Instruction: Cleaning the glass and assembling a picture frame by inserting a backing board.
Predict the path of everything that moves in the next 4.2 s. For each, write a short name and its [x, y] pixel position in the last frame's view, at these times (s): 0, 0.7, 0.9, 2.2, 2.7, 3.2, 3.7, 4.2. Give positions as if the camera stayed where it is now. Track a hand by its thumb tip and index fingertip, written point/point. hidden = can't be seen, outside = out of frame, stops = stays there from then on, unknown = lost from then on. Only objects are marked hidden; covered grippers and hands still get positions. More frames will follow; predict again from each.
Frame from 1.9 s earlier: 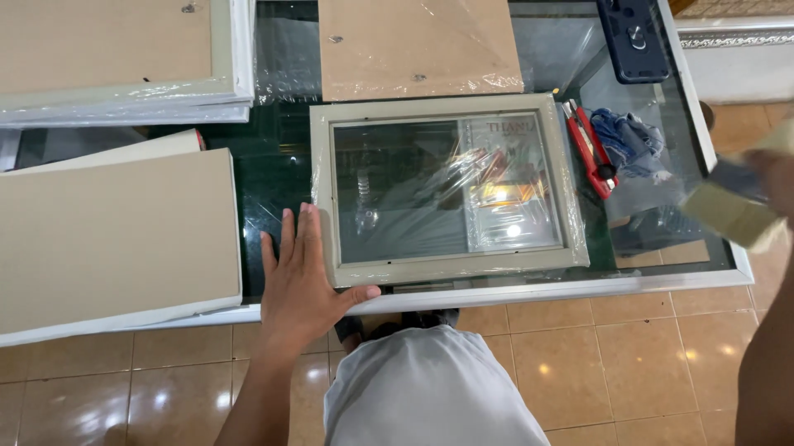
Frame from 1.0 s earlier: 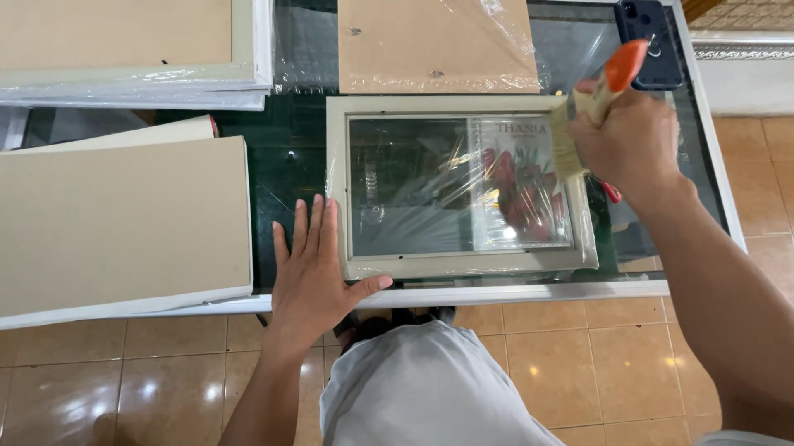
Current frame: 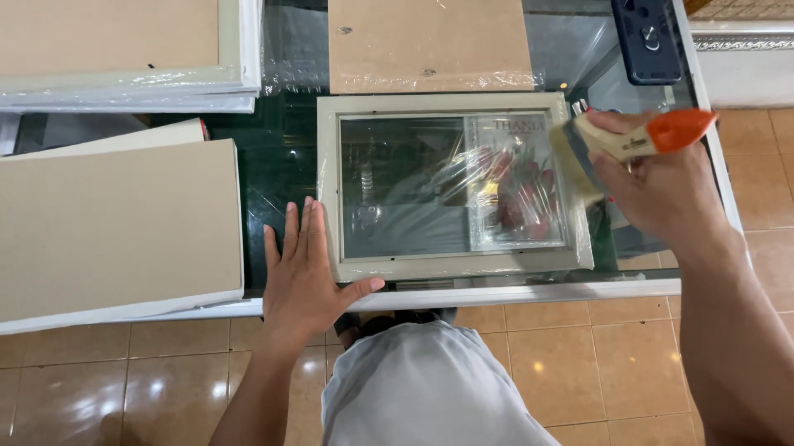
paintbrush with orange-tipped handle: [610, 146] [521, 103] [500, 246] [430, 249] [505, 179] [407, 188] [354, 196] [505, 138]
left hand: [383, 281]/[315, 203] [382, 281]/[314, 204] [383, 283]/[313, 205] [416, 284]/[391, 183] [506, 175]/[496, 163] [415, 189]/[412, 174] [346, 201]/[346, 184] [513, 142]/[509, 126]
right hand: [599, 152]/[593, 120] [519, 129]/[511, 111] [500, 263]/[472, 247] [430, 260]/[426, 210] [652, 212]/[626, 152] [599, 206]/[619, 152] [581, 206]/[606, 153] [587, 205]/[611, 154]

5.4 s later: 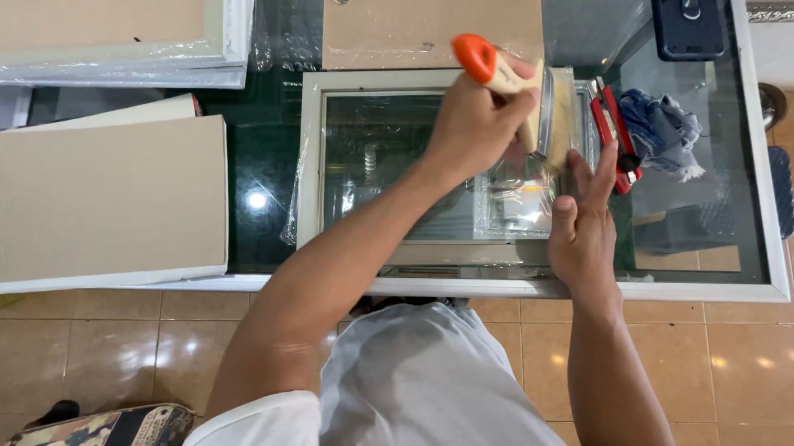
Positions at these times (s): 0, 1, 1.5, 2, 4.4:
paintbrush with orange-tipped handle: [521, 93] [351, 122] [337, 224] hidden [703, 192]
tulip print sheet with brown back: [109, 198] [109, 198] [109, 198] [111, 199] [275, 195]
left hand: [524, 94]/[523, 82] [356, 217]/[283, 109] [348, 265]/[292, 193] [84, 206]/[19, 194] [104, 206]/[95, 204]
right hand: [567, 200]/[613, 144] [368, 150]/[362, 138] [350, 231]/[363, 238] unknown

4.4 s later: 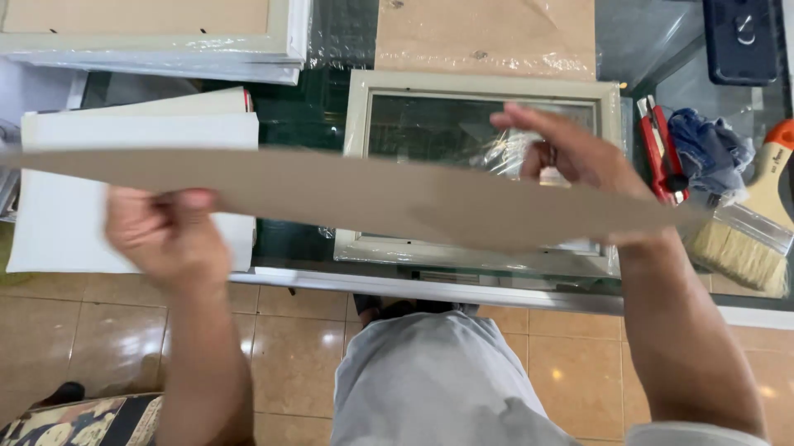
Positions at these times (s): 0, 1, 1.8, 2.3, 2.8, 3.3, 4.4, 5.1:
tulip print sheet with brown back: [347, 196] [523, 151] [508, 171] [491, 178] [493, 170] [488, 183] stops
clear plastic film: [490, 43] [490, 43] [490, 43] [490, 43] [490, 43] [490, 43] [522, 3] [484, 187]
left hand: [183, 197]/[174, 194] [384, 162]/[373, 165] [382, 187]/[366, 139] [447, 208]/[428, 130] [414, 244]/[412, 120] [384, 239]/[385, 228] outside [438, 301]/[442, 222]
right hand: [565, 197]/[514, 115] [611, 189]/[615, 172] [601, 202]/[635, 159] [508, 216]/[520, 157] [518, 251]/[533, 131] [557, 248]/[569, 246] outside [541, 306]/[545, 235]

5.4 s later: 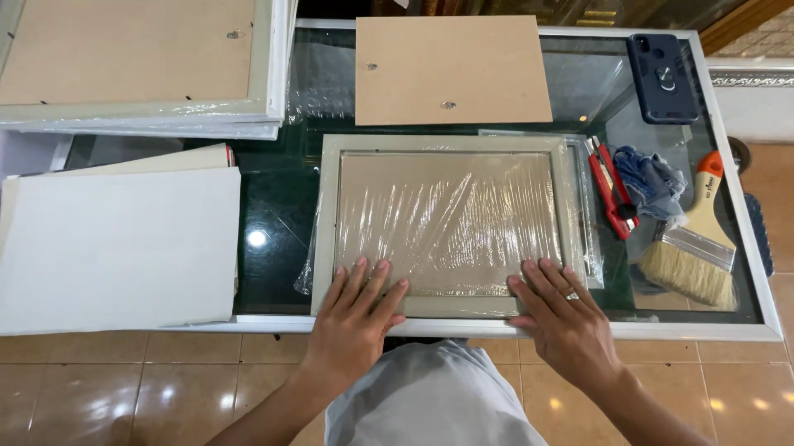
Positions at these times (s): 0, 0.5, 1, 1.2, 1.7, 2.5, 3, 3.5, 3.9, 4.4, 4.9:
brown backing board with metal hangers: [450, 69] [450, 69] [450, 69] [441, 62] [480, 27] [453, 212] [447, 212] [448, 212] [448, 209] stops
left hand: [405, 314]/[405, 282] [478, 325]/[474, 264] [483, 316]/[473, 266] [482, 314]/[472, 269] [476, 303]/[465, 265] [482, 303]/[467, 277] [420, 311]/[414, 283] [394, 282]/[333, 216] [393, 276]/[339, 215] [340, 213]/[335, 209] [330, 198]/[328, 200]
right hand: [510, 318]/[513, 279] [507, 318]/[511, 281] [446, 98]/[465, 39] [424, 63]/outside outside [486, 279]/[455, 248] [474, 286]/[493, 232] [473, 287]/[503, 228] [479, 276]/[494, 245] [545, 222]/[544, 216] [568, 199]/[565, 208]

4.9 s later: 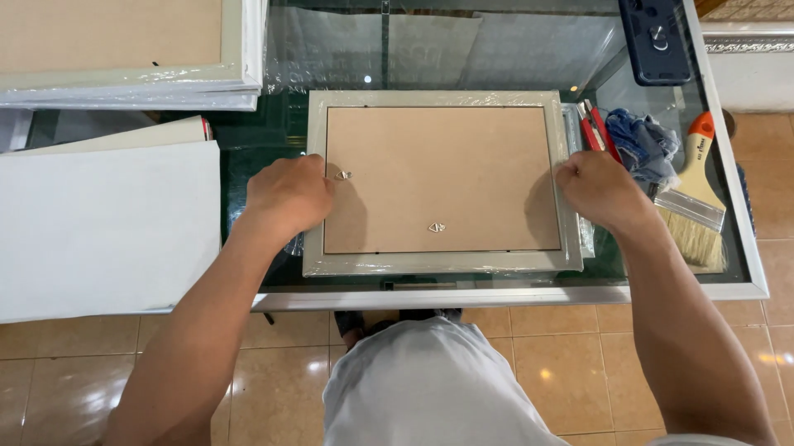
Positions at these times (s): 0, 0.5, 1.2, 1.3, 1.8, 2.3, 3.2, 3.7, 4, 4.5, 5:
white picture frame: [440, 180] [440, 180] [440, 180] [440, 180] [440, 180] [440, 180] [440, 186] [462, 283] [452, 280] [443, 284] [395, 211]
tulip print sheet with brown back: hidden hidden hidden hidden hidden hidden hidden [458, 262] [451, 270] [443, 276] [396, 206]
left hand: [318, 179]/[316, 182] [327, 189]/[326, 193] [372, 248]/[370, 259] [376, 251]/[374, 260] [347, 112]/[361, 116] [348, 111]/[346, 108] [344, 192]/[299, 175] [252, 265]/[246, 267] [277, 262]/[265, 275] [268, 261]/[257, 277] [342, 355]/[343, 281]
right hand: [558, 173]/[556, 183] [547, 187]/[553, 190] [512, 245]/[515, 256] [514, 245]/[514, 256] [510, 106]/[505, 112] [516, 116]/[521, 109] [531, 190]/[573, 187] [646, 240]/[658, 252] [620, 264]/[631, 269] [633, 307]/[619, 286] [559, 250]/[530, 241]

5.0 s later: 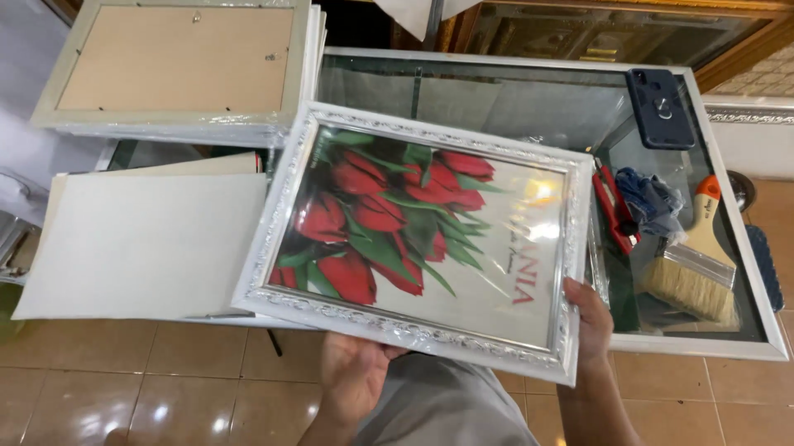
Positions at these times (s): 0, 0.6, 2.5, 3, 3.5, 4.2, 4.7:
paintbrush with orange-tipped handle: [700, 254] [700, 254] [700, 254] [700, 254] [700, 254] [700, 254] [468, 186]
white picture frame: [419, 235] [174, 31] [260, 51] stops
tulip print sheet with brown back: [419, 235] [178, 30] [260, 51] stops
red utility knife: [615, 208] [615, 208] [615, 208] [615, 208] [615, 208] [462, 217] [427, 182]
blue cloth rag: [650, 204] [650, 204] [650, 204] [650, 204] [650, 204] [480, 209] [439, 210]
left hand: [361, 358]/[367, 296] [136, 96]/[129, 105] unknown
right hand: [567, 290]/[540, 280] [552, 278]/[538, 243] unknown

